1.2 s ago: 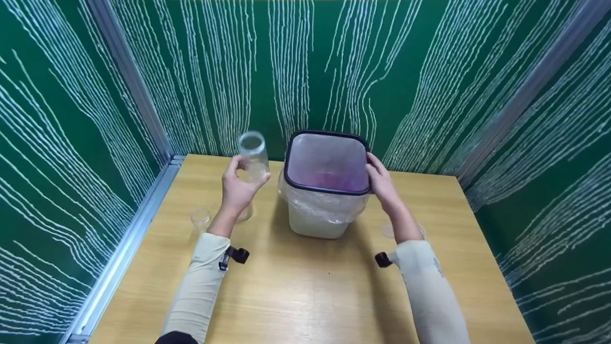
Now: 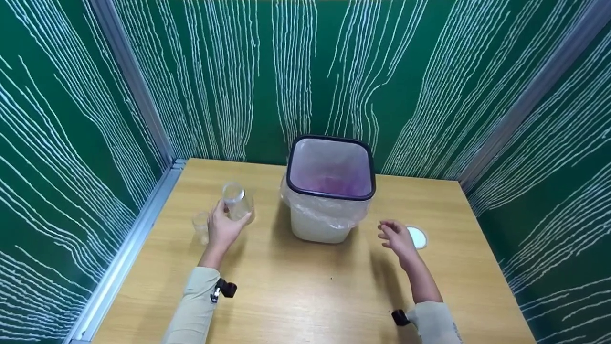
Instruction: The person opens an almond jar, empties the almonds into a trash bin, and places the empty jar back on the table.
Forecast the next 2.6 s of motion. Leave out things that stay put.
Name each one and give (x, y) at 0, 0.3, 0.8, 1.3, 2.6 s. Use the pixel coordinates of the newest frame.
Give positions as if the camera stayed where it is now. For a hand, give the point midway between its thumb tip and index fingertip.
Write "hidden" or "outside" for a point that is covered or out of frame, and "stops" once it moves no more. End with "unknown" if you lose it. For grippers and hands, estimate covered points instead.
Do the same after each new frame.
clear plastic jar: (235, 203) (231, 208) (229, 216) (232, 221) (238, 230)
left hand: (254, 205) (251, 213) (249, 221) (251, 227) (253, 235)
right hand: (394, 221) (392, 228) (392, 240) (392, 244) (393, 252)

